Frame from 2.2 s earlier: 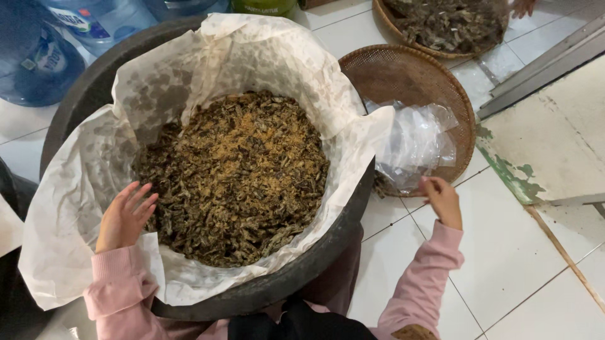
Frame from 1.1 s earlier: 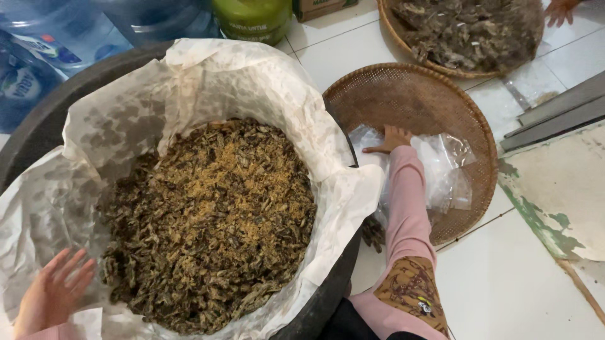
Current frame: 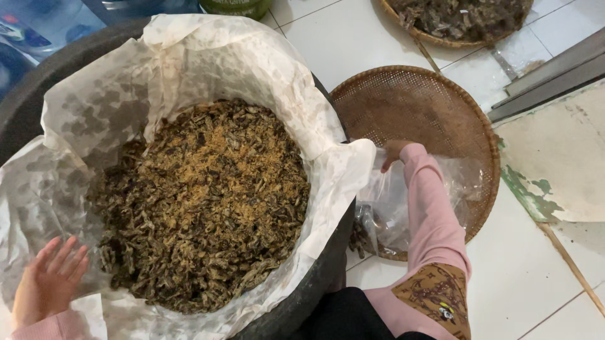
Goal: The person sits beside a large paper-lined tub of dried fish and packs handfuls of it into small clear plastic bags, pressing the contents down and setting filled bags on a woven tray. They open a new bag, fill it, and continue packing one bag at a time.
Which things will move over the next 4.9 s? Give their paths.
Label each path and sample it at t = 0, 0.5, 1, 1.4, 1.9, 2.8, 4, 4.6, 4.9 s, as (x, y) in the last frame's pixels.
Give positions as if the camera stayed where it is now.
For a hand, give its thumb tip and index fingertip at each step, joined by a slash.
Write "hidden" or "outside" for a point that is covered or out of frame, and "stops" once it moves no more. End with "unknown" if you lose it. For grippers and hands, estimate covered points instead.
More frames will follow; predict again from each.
large stack of clear plastic bags: (405, 194) (402, 193) (478, 156) (500, 214) outside outside outside stops
small bunch of labeled clear plastic bags: hidden hidden (399, 223) (399, 223) (399, 223) (399, 223) (399, 223) (399, 223) (401, 203)
small clear plastic bag with white label: hidden hidden hidden hidden hidden hidden outside outside (91, 322)
left hand: (42, 252)/(59, 239) (36, 255)/(54, 237) (45, 253)/(61, 235) (157, 262)/(189, 209) outside outside outside outside (85, 330)/(96, 316)
right hand: (382, 175)/(386, 161) (409, 176)/(420, 169) (509, 171)/(524, 167) outside outside outside outside (414, 226)/(434, 218) (410, 202)/(460, 203)

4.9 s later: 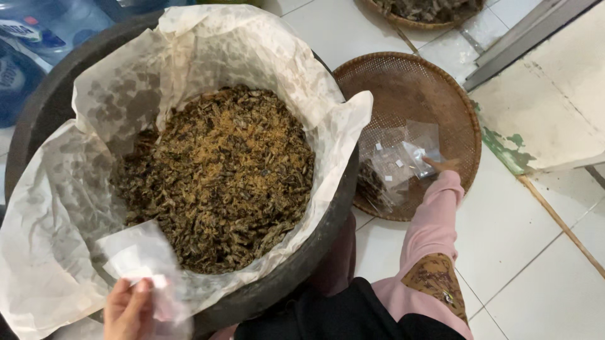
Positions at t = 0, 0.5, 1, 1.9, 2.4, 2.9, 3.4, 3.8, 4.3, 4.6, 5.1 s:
small bunch of labeled clear plastic bags: (405, 156) (399, 150) (398, 150) (382, 156) (383, 157) (395, 164) (437, 161) (441, 113) outside outside outside
small clear plastic bag with white label: (145, 272) (255, 194) (262, 185) (261, 187) (259, 188) (258, 189) (254, 186) (260, 177) (231, 183) (212, 184) (233, 171)
left hand: (141, 278)/(148, 267) (236, 205)/(245, 203) (239, 190)/(249, 188) (236, 193)/(246, 189) (233, 194)/(242, 191) (232, 195)/(239, 191) (227, 193)/(235, 188) (236, 186)/(242, 180) (223, 176)/(219, 167) (206, 174)/(204, 164) (223, 173)/(222, 165)
right hand: (412, 157)/(455, 153) (402, 153)/(446, 146) (403, 153)/(449, 142) (382, 158)/(410, 134) (387, 153)/(413, 138) (405, 149)/(413, 150) (458, 150)/(459, 147) (459, 133)/(454, 132) outside outside/(82, 330) outside

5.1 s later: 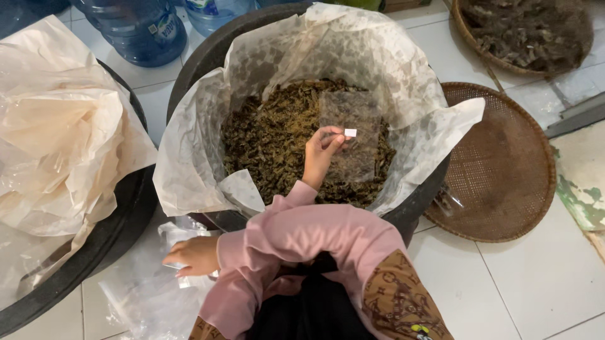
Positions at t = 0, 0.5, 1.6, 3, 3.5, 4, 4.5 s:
small clear plastic bag with white label: (349, 136) (342, 109) (321, 122) (334, 110) (313, 112) (313, 119) (325, 119)
left hand: (341, 135)/(340, 129) (324, 98)/(325, 94) (312, 108)/(313, 108) (310, 97)/(258, 80) (268, 99)/(289, 82) (271, 107)/(288, 92) (312, 114)/(303, 89)
right hand: (171, 280)/(157, 264) (368, 69)/(393, 39) (329, 104)/(327, 93) (326, 115)/(322, 90) (326, 113)/(314, 95) (314, 133)/(300, 116) (316, 127)/(316, 99)

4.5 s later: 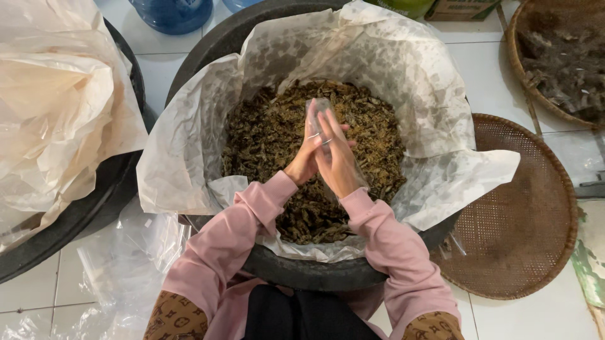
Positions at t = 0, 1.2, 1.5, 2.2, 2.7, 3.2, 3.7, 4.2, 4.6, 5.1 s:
small clear plastic bag with white label: (329, 140) (319, 130) (323, 129) (320, 120) (265, 92) (269, 107) (270, 108) stops
left hand: (315, 134)/(313, 100) (296, 109)/(285, 93) (298, 108)/(287, 91) (290, 105)/(282, 90) (224, 85)/(223, 72) (228, 90)/(243, 64) (228, 92)/(245, 66) (232, 94)/(252, 64) stops
right hand: (318, 146)/(323, 116) outside outside (305, 261)/(298, 229) (326, 137)/(339, 143) (303, 166)/(287, 154) (299, 168)/(298, 159) (280, 182)/(276, 168) (280, 181)/(273, 165) (277, 176)/(275, 166)

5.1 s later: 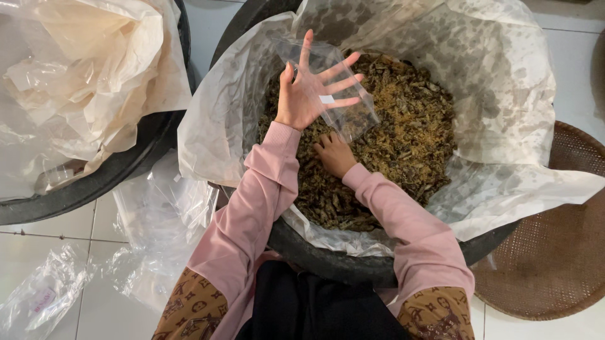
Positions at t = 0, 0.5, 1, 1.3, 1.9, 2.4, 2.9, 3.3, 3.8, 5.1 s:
small clear plastic bag with white label: (326, 89) (327, 87) (326, 82) (334, 71) (345, 89) (337, 71) (338, 73) (336, 71) (342, 81) (349, 98)
pinch of dried fish: hidden hidden (341, 132) (393, 91) (344, 87) hidden hidden hidden hidden hidden
pinch of dried fish: hidden hidden hidden hidden hidden hidden (345, 145) (400, 101) (383, 109) (351, 103)
left hand: (287, 64)/(310, 30) (286, 62)/(309, 28) (282, 58)/(299, 28) (288, 54)/(289, 36) (315, 65)/(307, 52) (288, 55)/(308, 50) (293, 57)/(306, 49) (291, 52)/(304, 46) (315, 65)/(301, 40) (343, 92)/(336, 63)
right hand: (312, 154)/(312, 143) (309, 160)/(306, 143) (332, 118)/(337, 118) (389, 105)/(393, 105) (357, 110)/(356, 100) (363, 138)/(346, 123) (347, 154)/(335, 136) (412, 100)/(416, 90) (367, 114)/(380, 100) (358, 121)/(363, 99)

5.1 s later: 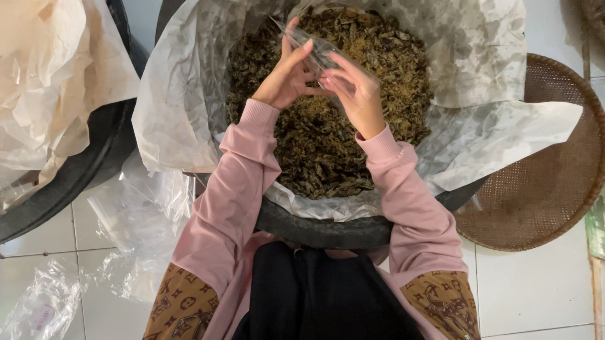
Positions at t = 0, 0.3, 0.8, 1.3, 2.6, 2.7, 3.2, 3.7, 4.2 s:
small clear plastic bag with white label: (314, 55) (312, 52) (301, 33) (310, 36) (321, 37) (321, 37) (302, 45) (306, 44) (302, 48)
pinch of dried fish: hidden hidden hidden (306, 149) (331, 44) (327, 41) (306, 32) (310, 44) (295, 47)
left hand: (305, 48)/(295, 19) (272, 26)/(272, 12) (253, 17)/(258, 13) (264, 15)/(275, 9) (283, 22)/outside (285, 25)/outside (251, 9)/outside (262, 8)/outside (257, 12)/outside
right hand: (327, 79)/(329, 53) (367, 82)/(357, 77) (314, 172)/(313, 172) (307, 160)/(311, 159) (354, 86)/(361, 74) (347, 84)/(350, 72) (329, 85)/(333, 69) (328, 69)/(331, 56) (303, 71)/(307, 63)

